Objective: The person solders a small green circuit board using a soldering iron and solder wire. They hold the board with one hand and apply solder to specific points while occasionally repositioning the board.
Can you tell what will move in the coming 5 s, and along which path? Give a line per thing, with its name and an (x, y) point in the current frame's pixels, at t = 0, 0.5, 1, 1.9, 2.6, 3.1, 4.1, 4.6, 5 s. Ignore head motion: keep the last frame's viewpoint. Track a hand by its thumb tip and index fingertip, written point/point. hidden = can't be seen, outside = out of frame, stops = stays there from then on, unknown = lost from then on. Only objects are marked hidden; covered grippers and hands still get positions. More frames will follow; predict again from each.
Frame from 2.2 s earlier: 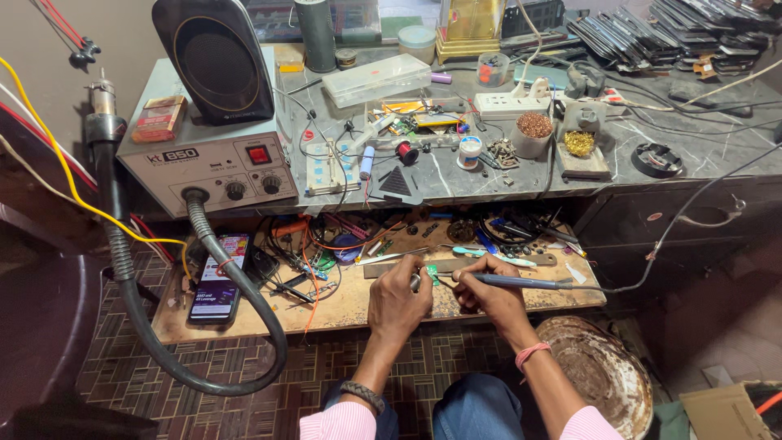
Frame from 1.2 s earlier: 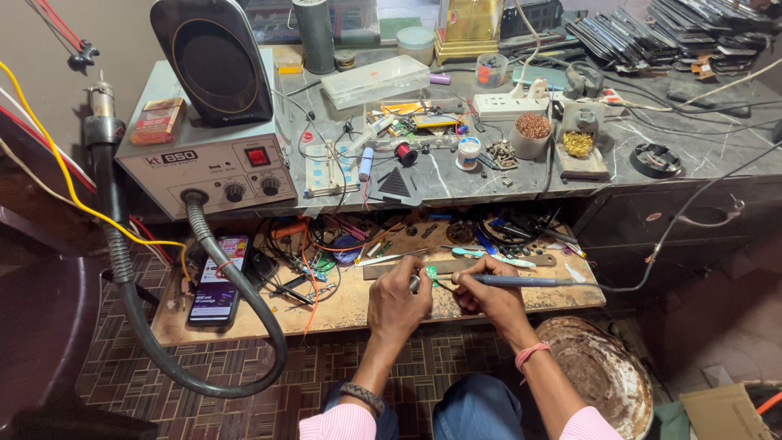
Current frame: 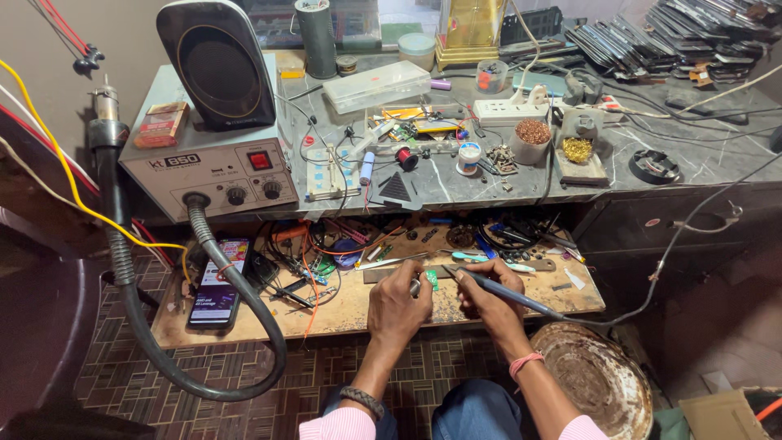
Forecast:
blue-handled soldering iron: (508, 293) (515, 282) (510, 290) (505, 295) (517, 281) (513, 287) (514, 289) (504, 293) (493, 302)
right hand: (459, 273)/(467, 273) (466, 264)/(473, 269) (461, 269)/(464, 267) (460, 271)/(463, 272) (476, 261)/(477, 271) (467, 264)/(470, 267) (464, 268)/(462, 268) (452, 280)/(453, 274) (450, 282)/(450, 272)

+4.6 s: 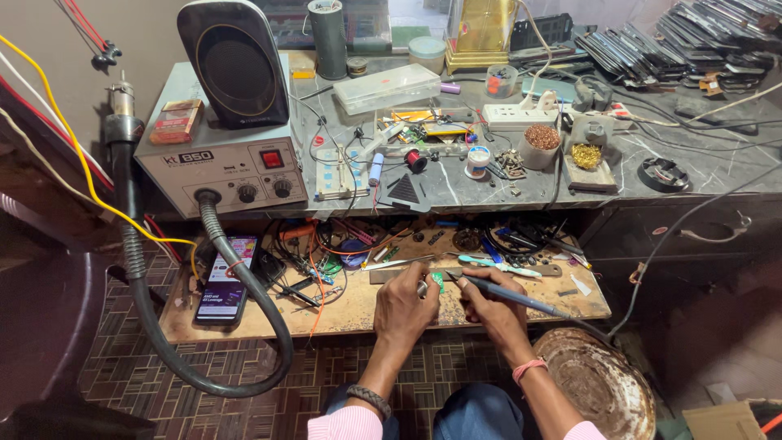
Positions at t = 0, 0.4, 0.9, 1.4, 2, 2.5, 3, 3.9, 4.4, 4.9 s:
right hand: (461, 281)/(461, 275) (458, 283)/(459, 273) (463, 280)/(462, 270) (463, 280)/(464, 273) (461, 281)/(462, 277) (464, 279)/(465, 274) (470, 272)/(469, 262) (474, 273)/(473, 265) (467, 283)/(475, 278) (465, 283)/(474, 280)

